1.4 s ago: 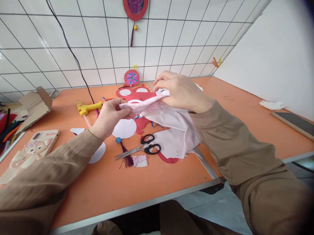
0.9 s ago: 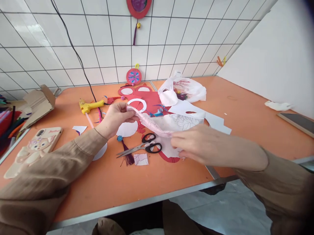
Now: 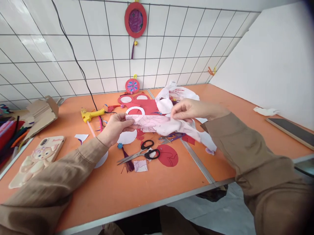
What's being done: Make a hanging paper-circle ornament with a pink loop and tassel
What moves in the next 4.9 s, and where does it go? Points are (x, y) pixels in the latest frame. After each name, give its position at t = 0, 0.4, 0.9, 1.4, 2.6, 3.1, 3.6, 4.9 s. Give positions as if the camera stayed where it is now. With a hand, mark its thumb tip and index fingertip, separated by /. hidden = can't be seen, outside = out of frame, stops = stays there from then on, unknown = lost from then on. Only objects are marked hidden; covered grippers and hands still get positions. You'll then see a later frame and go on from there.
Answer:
pale pink patterned fabric: (167, 125) (165, 137) (160, 130) (155, 124) (166, 129) (167, 129) (166, 138) (159, 130)
left hand: (138, 121)/(134, 120) (139, 119)/(132, 120) (143, 124)/(138, 123) (138, 118)/(133, 124) (140, 131)/(137, 127) (142, 133)/(145, 128) (146, 131)/(141, 135) (136, 116)/(130, 123)
right hand: (172, 118)/(174, 121) (145, 123)/(151, 124) (146, 120)/(156, 120) (144, 115)/(152, 115) (147, 115)/(143, 114) (148, 116)/(148, 119) (146, 125)/(138, 123) (147, 123)/(159, 122)

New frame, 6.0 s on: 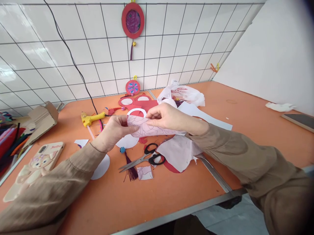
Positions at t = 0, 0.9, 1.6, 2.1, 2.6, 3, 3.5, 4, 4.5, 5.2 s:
pale pink patterned fabric: (164, 133) (171, 152) (166, 140) (168, 145) (165, 139) (164, 136) (163, 127) (162, 129) (162, 126) (175, 160)
black-handled scissors: (146, 157) (146, 157) (146, 157) (146, 157) (146, 157) (146, 157) (143, 160) (141, 160) (144, 161) (142, 167)
left hand: (143, 128)/(139, 126) (127, 139)/(123, 139) (135, 130)/(136, 129) (133, 148)/(138, 155) unknown
right hand: (147, 124)/(155, 125) (145, 137)/(143, 140) (145, 126)/(137, 124) (150, 133)/(135, 135) (150, 123)/(143, 124) (151, 116)/(145, 115) (147, 154)/(150, 161) (158, 155)/(152, 160) (157, 157)/(152, 159) (144, 142)/(145, 136)

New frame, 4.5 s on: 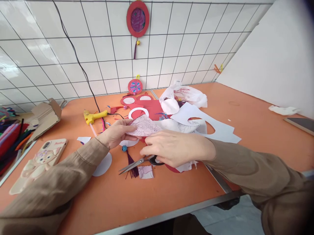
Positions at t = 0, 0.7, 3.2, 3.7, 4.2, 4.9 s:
pale pink patterned fabric: (164, 126) (176, 160) (173, 132) stops
left hand: (142, 128)/(143, 125) (142, 127)/(142, 121) (155, 116)/(149, 116) unknown
right hand: (159, 156)/(154, 158) (147, 141)/(147, 136) (149, 120)/(161, 119) (154, 121)/(165, 120) (154, 118)/(165, 119) (148, 123)/(163, 119)

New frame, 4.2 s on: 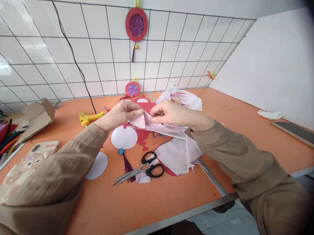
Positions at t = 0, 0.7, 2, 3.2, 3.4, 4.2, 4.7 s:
left hand: (148, 113)/(141, 120) (150, 116)/(143, 120) (146, 124)/(143, 123) (145, 122)/(140, 125) (144, 122)/(141, 125) (147, 120)/(140, 122) (146, 119)/(137, 123)
right hand: (152, 120)/(162, 121) (145, 125)/(160, 121) (143, 119)/(156, 120) (141, 116)/(148, 121) (142, 117)/(148, 121) (145, 122)/(155, 122) (143, 122)/(152, 123)

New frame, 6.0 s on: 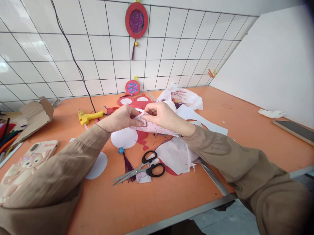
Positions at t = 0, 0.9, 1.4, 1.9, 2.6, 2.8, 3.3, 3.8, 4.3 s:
pale pink patterned fabric: (169, 133) (168, 130) (168, 131) (167, 129) (166, 128) (166, 128) (166, 127) stops
left hand: (145, 125)/(136, 126) (137, 120)/(140, 116) (139, 122)/(138, 118) (140, 115)/(136, 115) (142, 116)/(137, 115) (142, 113)/(136, 114) (140, 115)/(134, 113) (140, 115)/(134, 113) (139, 114)/(137, 108)
right hand: (142, 116)/(150, 118) (144, 114)/(144, 113) (143, 114)/(142, 113) (149, 112)/(144, 108) unknown

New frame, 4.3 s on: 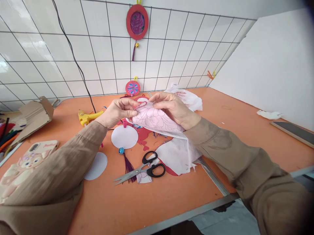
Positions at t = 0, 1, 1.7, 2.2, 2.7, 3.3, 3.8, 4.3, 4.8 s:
left hand: (139, 114)/(138, 108) (151, 120)/(145, 118) (150, 120)/(142, 121) (148, 120)/(143, 119) (142, 106)/(137, 115) (135, 119)/(142, 115) (139, 117)/(145, 111) (140, 118)/(143, 114) (142, 110)/(139, 114)
right hand: (153, 107)/(151, 103) (149, 116)/(148, 113) (145, 117)/(155, 116) (145, 114)/(157, 117) (145, 114)/(158, 115) (147, 110)/(159, 113) (148, 109)/(161, 112) (148, 109)/(161, 112) (147, 108)/(145, 104)

